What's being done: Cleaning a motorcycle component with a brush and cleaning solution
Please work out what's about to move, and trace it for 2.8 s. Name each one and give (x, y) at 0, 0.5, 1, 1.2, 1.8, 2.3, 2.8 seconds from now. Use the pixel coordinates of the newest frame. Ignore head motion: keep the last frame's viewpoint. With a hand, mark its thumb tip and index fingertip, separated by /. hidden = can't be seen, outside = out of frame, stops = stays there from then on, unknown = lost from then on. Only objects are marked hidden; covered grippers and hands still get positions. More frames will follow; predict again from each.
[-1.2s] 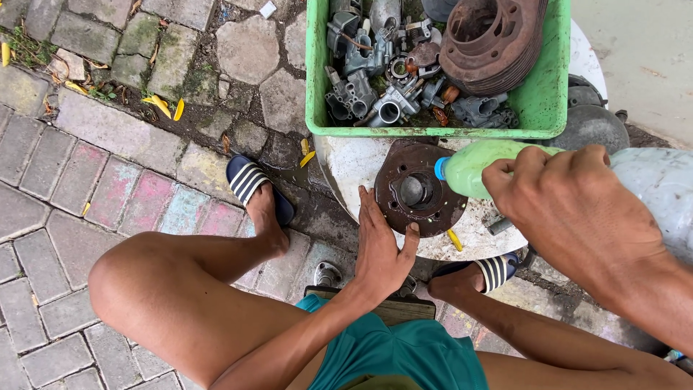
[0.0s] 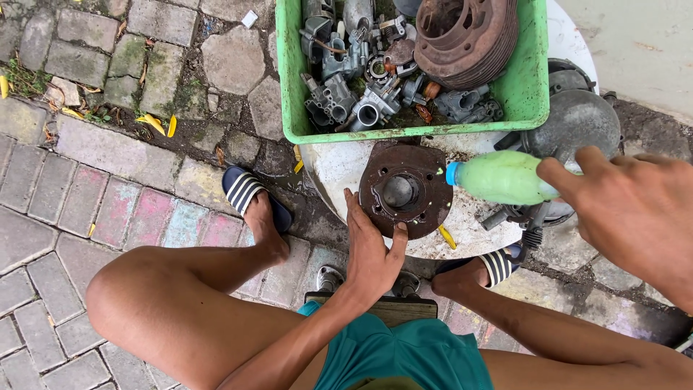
plastic bottle with blue cap: (525, 180) (571, 225) (618, 186) (587, 153) (503, 147) stops
left hand: (401, 227)/(351, 194) (369, 194)/(343, 166) (528, 200)/(538, 157) (518, 163)/(530, 125) (456, 158)/(472, 122) (373, 159)/(377, 147) (365, 174)/(370, 152)
right hand: (579, 180)/(565, 173) (581, 242)/(605, 198) (641, 228)/(681, 194) (569, 196)/(618, 151) (454, 242)/(459, 228) (449, 254)/(453, 237) (476, 293)/(472, 266)

